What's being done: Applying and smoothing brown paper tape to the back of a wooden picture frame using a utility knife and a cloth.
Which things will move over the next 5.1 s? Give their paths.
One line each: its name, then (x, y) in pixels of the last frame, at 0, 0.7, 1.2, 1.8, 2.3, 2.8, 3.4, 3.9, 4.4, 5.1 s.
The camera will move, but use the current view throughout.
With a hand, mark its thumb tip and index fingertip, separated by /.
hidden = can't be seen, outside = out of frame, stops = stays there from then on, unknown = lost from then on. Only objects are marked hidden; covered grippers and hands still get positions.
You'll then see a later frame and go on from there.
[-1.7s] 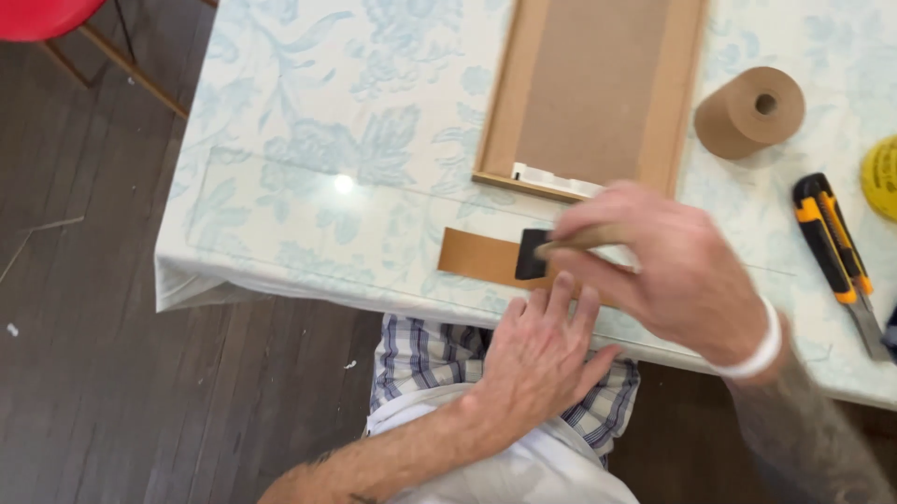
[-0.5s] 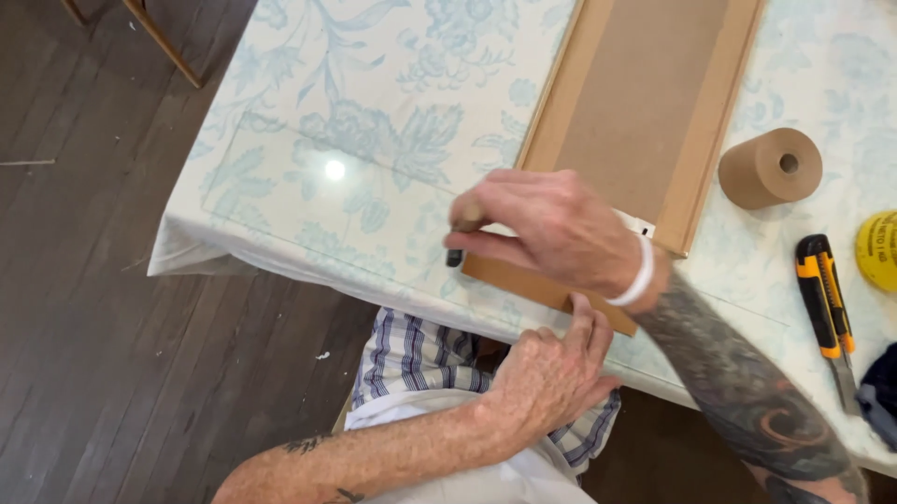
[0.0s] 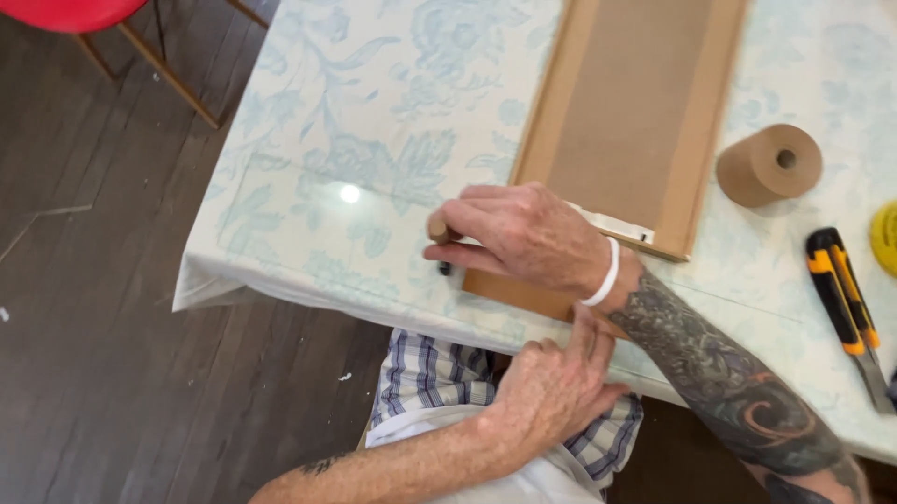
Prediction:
foam brush with wooden handle: (443, 244) outside outside stops
strip of brown paper tape: (544, 298) (610, 305) (647, 296) (635, 296) (638, 263) (625, 202) (598, 210) (599, 213) (604, 212) (608, 212)
left hand: (628, 388)/(592, 319) (611, 325)/(639, 314) (627, 311)/(660, 294) (575, 297)/(576, 240) (509, 276)/(510, 228) (543, 184)/(548, 134) (532, 194)/(544, 148) (535, 195)/(547, 151) (534, 187)/(549, 155) (534, 185)/(550, 156)
right hand: (439, 257)/(453, 240) outside (825, 329)/(896, 286) (673, 348)/(707, 314) (754, 278)/(778, 277) (705, 227)/(711, 224) (677, 238)/(680, 232) (681, 243)/(684, 231) (680, 248)/(686, 231) (682, 252)/(688, 231)

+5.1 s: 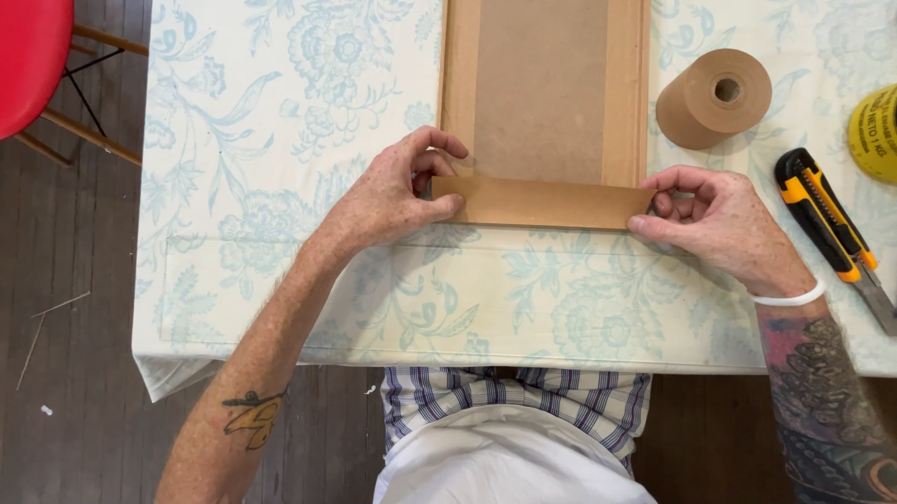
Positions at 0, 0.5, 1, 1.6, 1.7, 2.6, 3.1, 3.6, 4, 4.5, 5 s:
left hand: (451, 201)/(462, 163) (453, 202)/(463, 164) (449, 216)/(442, 168) (431, 224)/(431, 213) (427, 225)/(432, 217) (423, 216)/(429, 216) (454, 243)/(452, 214) (456, 246)/(459, 216) (443, 243)/(446, 216) (445, 247)/(440, 202) (405, 194)/(409, 156)
right hand: (632, 226)/(634, 200) (632, 226)/(635, 201) (635, 226)/(645, 174) (671, 221)/(689, 181) (661, 225)/(685, 179) (641, 228)/(667, 185) (522, 280)/(506, 239) (494, 274)/(475, 233) (634, 277)/(645, 232) (636, 271)/(644, 228) (685, 190)/(690, 159)

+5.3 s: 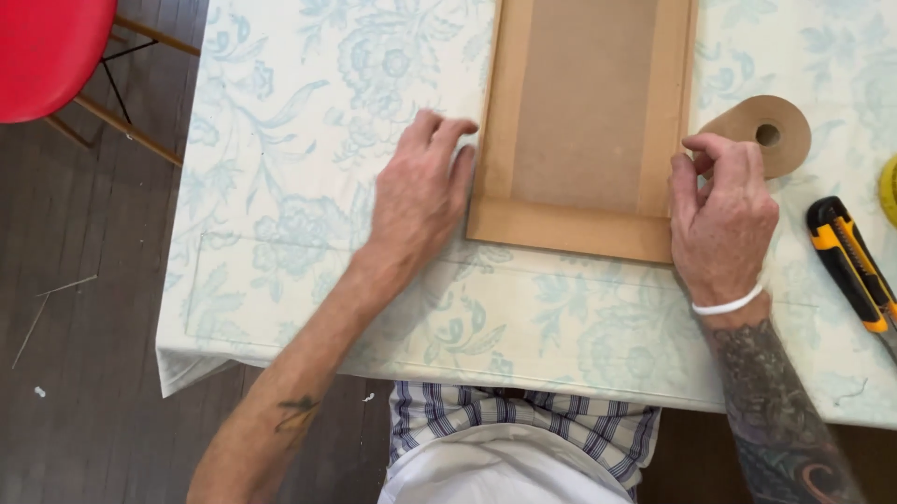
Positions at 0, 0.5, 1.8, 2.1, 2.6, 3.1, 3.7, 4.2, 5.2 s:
left hand: (468, 151)/(472, 134) (494, 136)/(485, 111) (448, 166)/(458, 136) (466, 291)/(467, 248) (448, 294)/(468, 239) (459, 165)/(460, 134) (471, 146)/(476, 118) (435, 144)/(441, 104) outside
right hand: (684, 157)/(690, 145) (672, 146)/(677, 129) (677, 184)/(674, 166) (484, 306)/(470, 251) (605, 317)/(611, 254) (684, 179)/(684, 155) (671, 155)/(673, 133) (776, 184)/(777, 161) outside

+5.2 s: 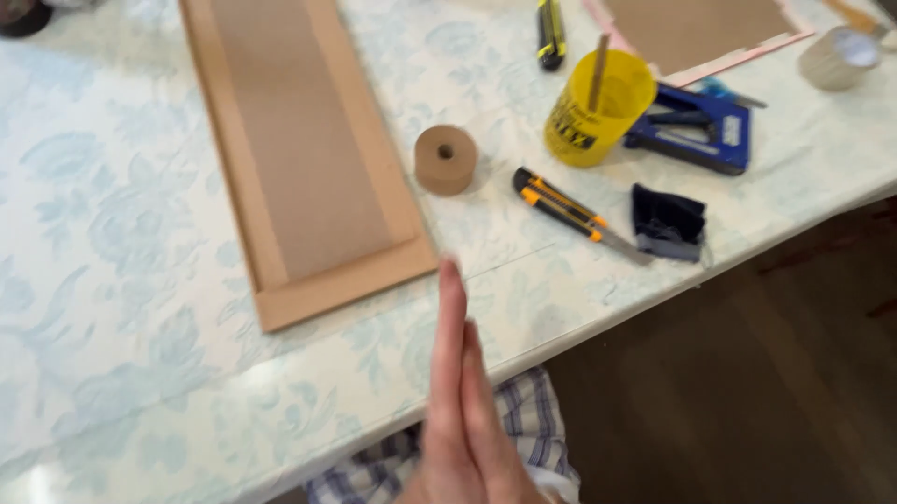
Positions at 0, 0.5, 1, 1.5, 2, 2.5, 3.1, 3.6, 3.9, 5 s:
orange and black utility knife: (575, 213) (568, 210) (468, 286) (323, 396) (301, 387) (311, 384) (309, 384) (312, 380) (316, 388) (341, 428)
left hand: (414, 450)/(441, 294) (276, 374)/(262, 358) (297, 331)/(287, 334) (258, 306)/(245, 297) (238, 301)/(242, 303) (266, 311)/(248, 311) (252, 308)/(246, 319) (249, 310)/(245, 317) (248, 307)/(245, 315) (263, 326)/(258, 297)
right hand: (583, 235)/(548, 167) (574, 241)/(581, 195) unknown

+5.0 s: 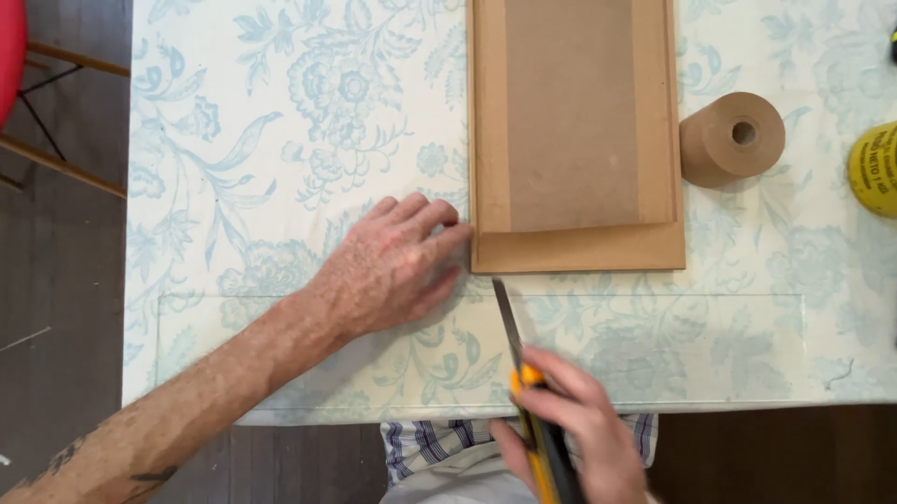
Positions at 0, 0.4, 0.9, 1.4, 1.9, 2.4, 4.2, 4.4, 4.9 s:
orange and black utility knife: (540, 427) (723, 427) (727, 390) (707, 365) (709, 350) (692, 346) hidden outside (837, 252)
left hand: (456, 263)/(465, 230) (685, 201)/(662, 219) (697, 206)/(701, 200) (705, 189)/(701, 199) (714, 199)/(713, 197) (711, 195)/(719, 197) (677, 224)/(705, 202) (715, 188)/(702, 184) (540, 310)/(522, 281)
right hand: (490, 424)/(527, 386) (685, 400)/(707, 387) (713, 363)/(702, 342) (679, 322)/(689, 304) (670, 317)/(696, 296) (652, 316)/(687, 291) unknown

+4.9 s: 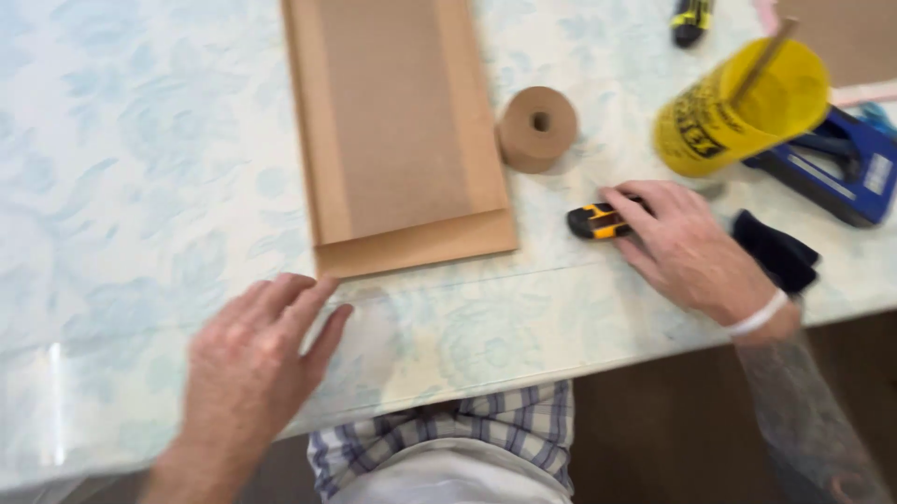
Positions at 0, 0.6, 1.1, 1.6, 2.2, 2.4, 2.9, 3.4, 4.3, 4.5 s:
strip of brown paper tape: (415, 244) (415, 244) (379, 242) (382, 250) (395, 246) (396, 248) (385, 248) (399, 240) (414, 235) (382, 247)
orange and black utility knife: (638, 216) (618, 211) stops
left hand: (353, 311)/(334, 286) (306, 290)/(304, 292) (303, 284)/(298, 295) (307, 285)/(300, 293) (308, 292)/(312, 283) (310, 289)/(310, 283) (300, 289)/(301, 294) (289, 281)/(279, 281) (293, 284)/(294, 289) (306, 281)/(298, 289)
right hand: (612, 246)/(601, 198) (478, 258)/(478, 250) (374, 278)/(369, 272) (324, 290)/(320, 282) (476, 261)/(473, 252) (486, 259)/(484, 250) (411, 272)/(406, 262) (335, 284)/(329, 273) (341, 283)/(344, 273) (402, 273)/(406, 261)

